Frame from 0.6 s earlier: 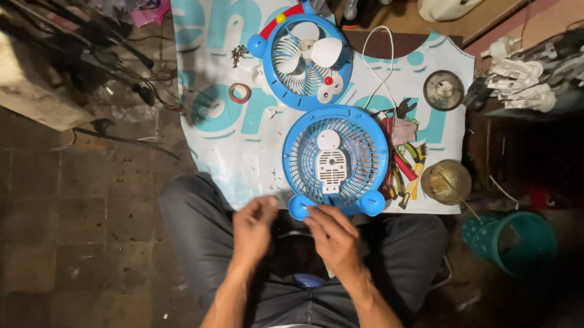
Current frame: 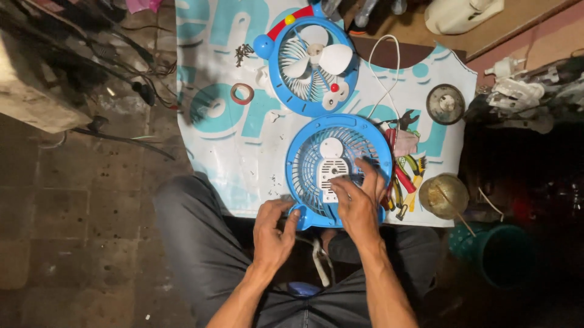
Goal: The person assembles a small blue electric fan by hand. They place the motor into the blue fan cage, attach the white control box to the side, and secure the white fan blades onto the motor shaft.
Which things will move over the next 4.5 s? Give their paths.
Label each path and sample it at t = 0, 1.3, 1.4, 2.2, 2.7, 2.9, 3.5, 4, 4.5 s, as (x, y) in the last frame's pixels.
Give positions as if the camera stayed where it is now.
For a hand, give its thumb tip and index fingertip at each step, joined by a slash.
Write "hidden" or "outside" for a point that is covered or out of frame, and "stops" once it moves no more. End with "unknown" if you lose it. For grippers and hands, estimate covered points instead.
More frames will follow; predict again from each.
left hand: (297, 212)/(295, 204) (296, 209)/(291, 201) (297, 208)/(291, 201) (316, 210)/(310, 190) (338, 197)/(316, 168) (337, 196)/(315, 161) (326, 198)/(318, 160) (321, 192)/(319, 159) (329, 201)/(310, 169)
right hand: (332, 187)/(330, 184) (324, 179)/(324, 180) (325, 179)/(326, 180) (333, 180)/(337, 172) (341, 181)/(345, 165) (340, 179)/(346, 163) (342, 179)/(347, 160) (337, 183)/(346, 161) (332, 188)/(349, 161)

